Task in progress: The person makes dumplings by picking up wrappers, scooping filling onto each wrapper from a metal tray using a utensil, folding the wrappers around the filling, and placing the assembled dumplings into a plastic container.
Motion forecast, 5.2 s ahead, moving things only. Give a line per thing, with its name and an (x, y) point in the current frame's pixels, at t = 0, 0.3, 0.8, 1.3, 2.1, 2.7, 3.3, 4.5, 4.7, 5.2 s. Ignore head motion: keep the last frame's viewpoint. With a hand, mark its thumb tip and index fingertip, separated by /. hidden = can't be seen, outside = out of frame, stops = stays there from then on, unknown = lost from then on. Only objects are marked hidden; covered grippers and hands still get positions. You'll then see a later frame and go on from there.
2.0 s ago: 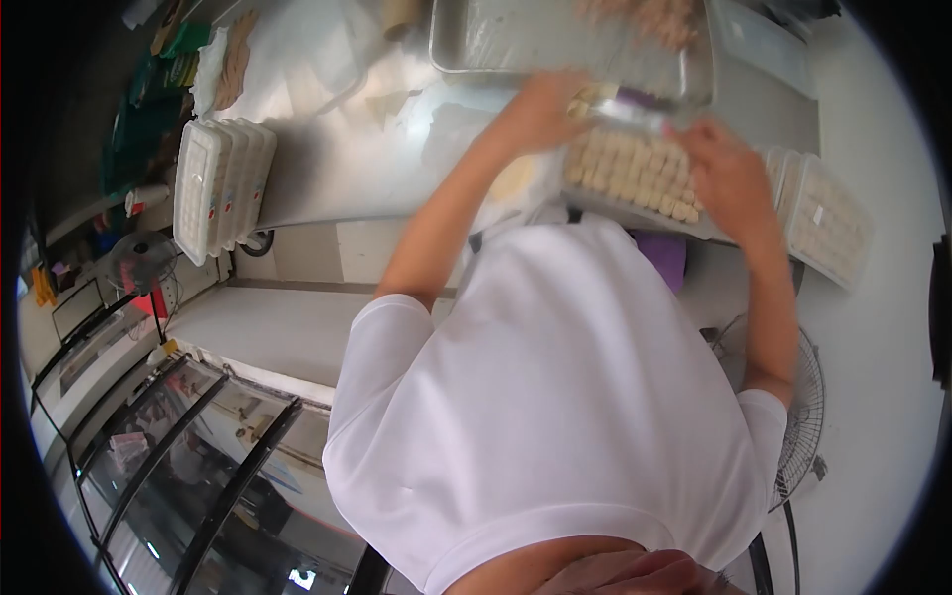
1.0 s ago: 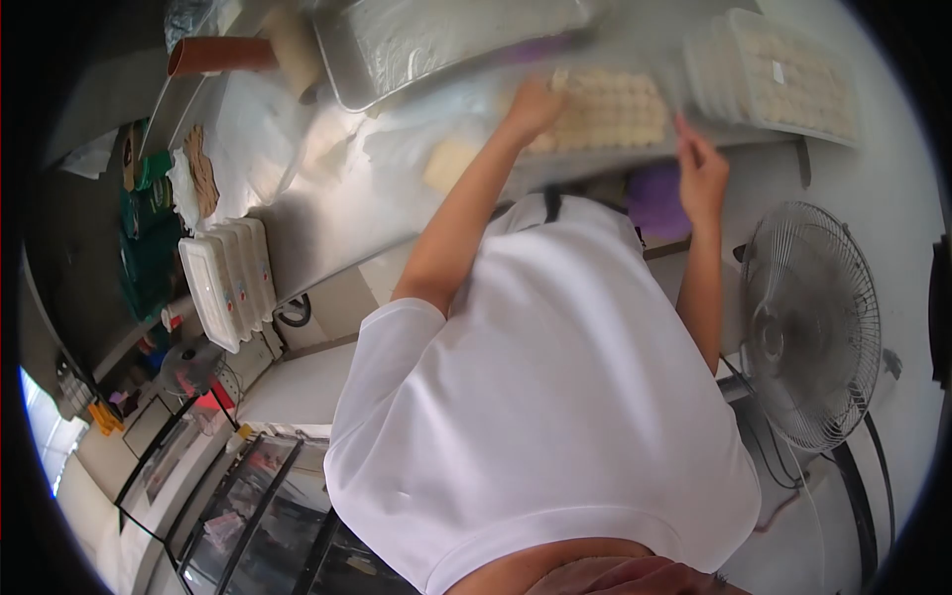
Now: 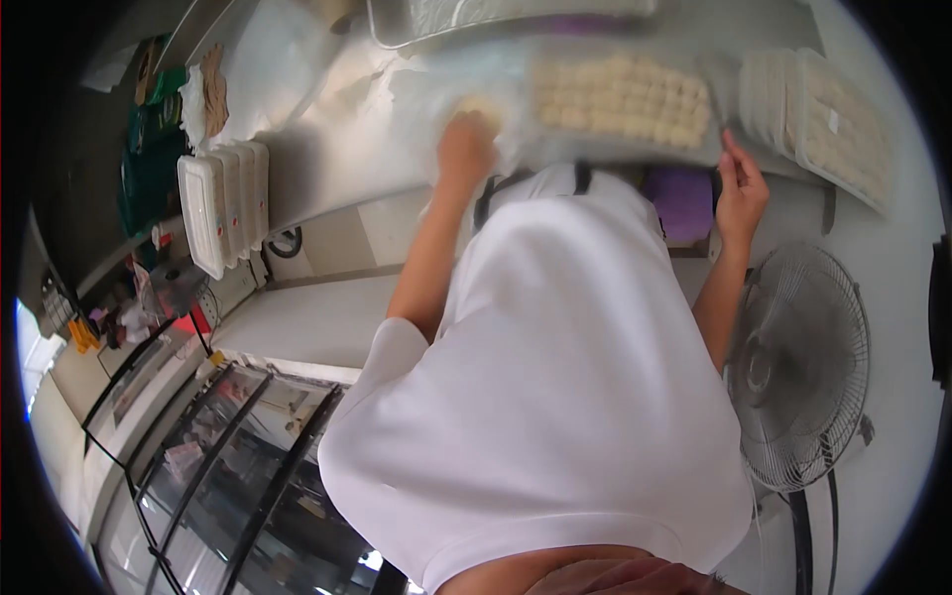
metal filling spreader: (718, 115) (677, 74) (663, 17) outside outside outside outside (480, 11) (489, 29) outside
pale yellow dumpling wrapper: (478, 113) (474, 110) (434, 97) (434, 85) (446, 73) (446, 73) (443, 78) (423, 57) (444, 29) (456, 50)
left hand: (487, 131)/(483, 122) (482, 120)/(477, 118) (420, 94)/(418, 82) (446, 80)/(430, 88) (418, 69)/(435, 58) (417, 66)/(432, 51) (416, 74)/(433, 60) (397, 64)/(406, 47) (418, 34)/(431, 15) (420, 52)/(437, 39)
right hand: (724, 149)/(725, 131) (694, 110)/(690, 87) (686, 50)/(671, 26) outside outside outside outside (522, 2)/outside (537, 38)/(506, 25) outside

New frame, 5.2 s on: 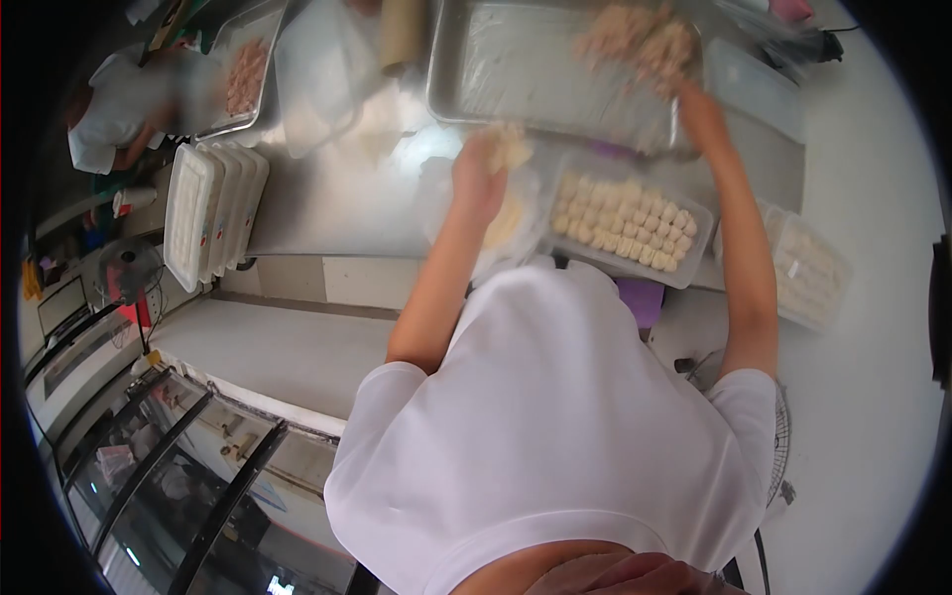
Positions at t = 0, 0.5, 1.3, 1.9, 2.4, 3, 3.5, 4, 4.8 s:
metal filling spreader: (677, 89) (629, 104) (629, 123) (575, 126) (578, 177) (677, 171) (711, 232) (719, 254) (712, 223)
pale yellow dumpling wrapper: (506, 147) (489, 167) (505, 165) (500, 152) (520, 163) (541, 162) (608, 187) (620, 188) (600, 184)
left hand: (471, 137)/(489, 128) (465, 159)/(477, 150) (480, 150)/(495, 143) (478, 140)/(496, 127) (540, 184)/(541, 136) (522, 135)/(547, 154) (616, 195)/(617, 180) (627, 205)/(628, 184) (596, 199)/(603, 184)
right hand: (687, 99)/(673, 80) (641, 116)/(628, 113) (655, 124)/(644, 120) (611, 141)/(597, 132) (625, 198)/(607, 181) (682, 193)/(678, 178) (711, 259)/(716, 245) (720, 279)/(724, 265) (714, 252)/(719, 236)

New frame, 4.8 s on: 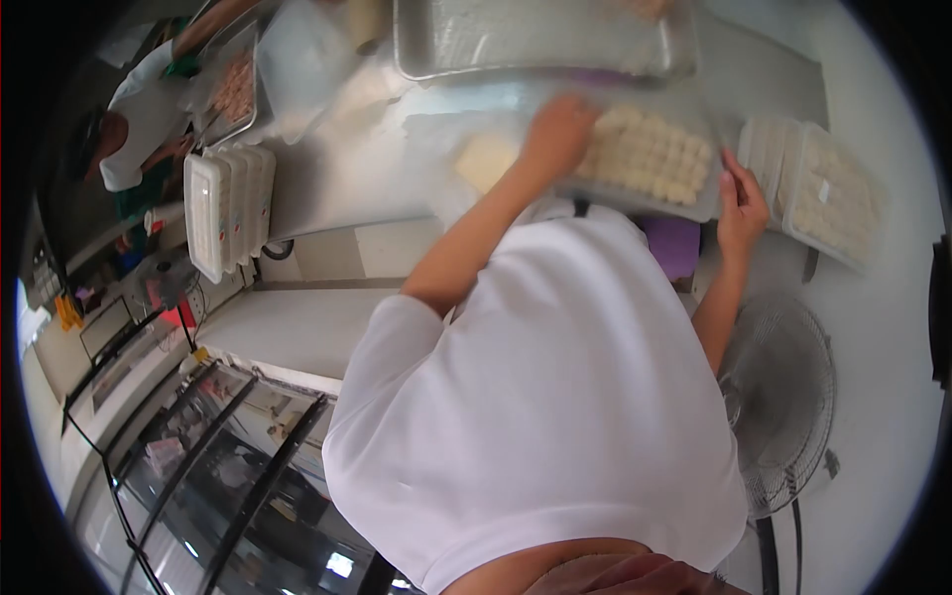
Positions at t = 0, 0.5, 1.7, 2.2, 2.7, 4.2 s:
metal filling spreader: (717, 137) (683, 106) (540, 155) (566, 79) outside (566, 32)
pale yellow dumpling wrapper: (485, 161) (486, 155) (475, 160) (404, 152) (423, 134) (430, 139)
left hand: (585, 128)/(589, 111) (498, 159)/(490, 153) (452, 147)/(454, 149) (395, 143)/(401, 127) (409, 144)/(409, 123) (405, 133)/(419, 118)
right hand: (724, 170)/(728, 152) (693, 131)/(692, 110) (560, 170)/(545, 159) (615, 83)/(587, 73) (619, 6)/outside (595, 24)/(571, 23)

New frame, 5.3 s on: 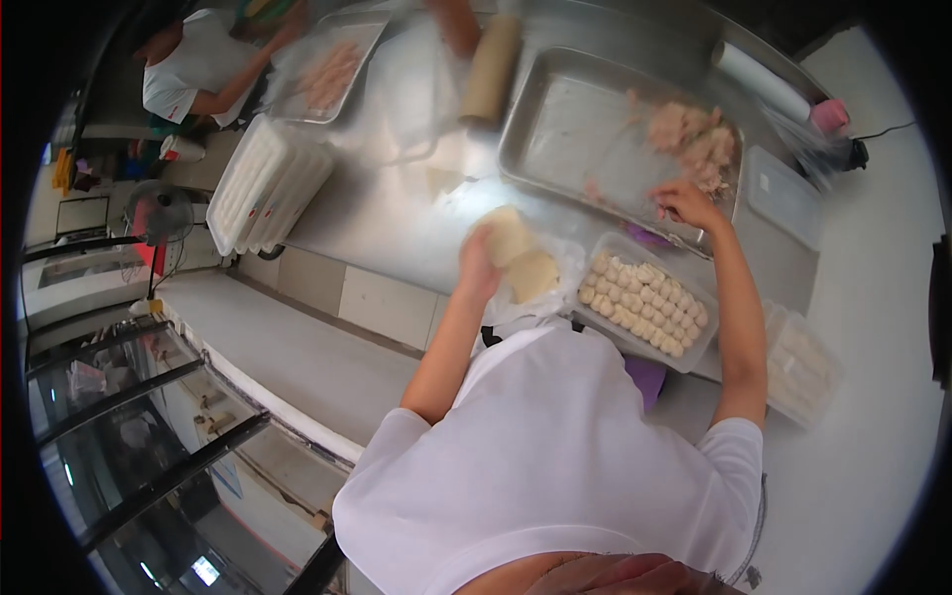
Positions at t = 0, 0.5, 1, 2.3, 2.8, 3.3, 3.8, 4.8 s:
metal filling spreader: (643, 199) (680, 153) (634, 167) (595, 223) (619, 200) (593, 221) (611, 249) (708, 288)
pale yellow dumpling wrapper: (504, 237) (505, 234) (496, 231) (560, 195) (514, 215) (554, 197) (566, 231) (626, 258)
left hand: (490, 220)/(502, 216) (488, 220)/(500, 213) (480, 217)/(491, 210) (530, 178)/(556, 168) (497, 200)/(510, 189) (530, 178)/(556, 168) (581, 246)/(574, 228) (639, 259)/(624, 268)
right hand: (663, 197)/(650, 194) (693, 157)/(683, 140) (662, 170)/(649, 157) (628, 252)/(614, 237) (655, 201)/(644, 194) (626, 246)/(607, 229) (654, 276)/(634, 258) (707, 317)/(712, 302)

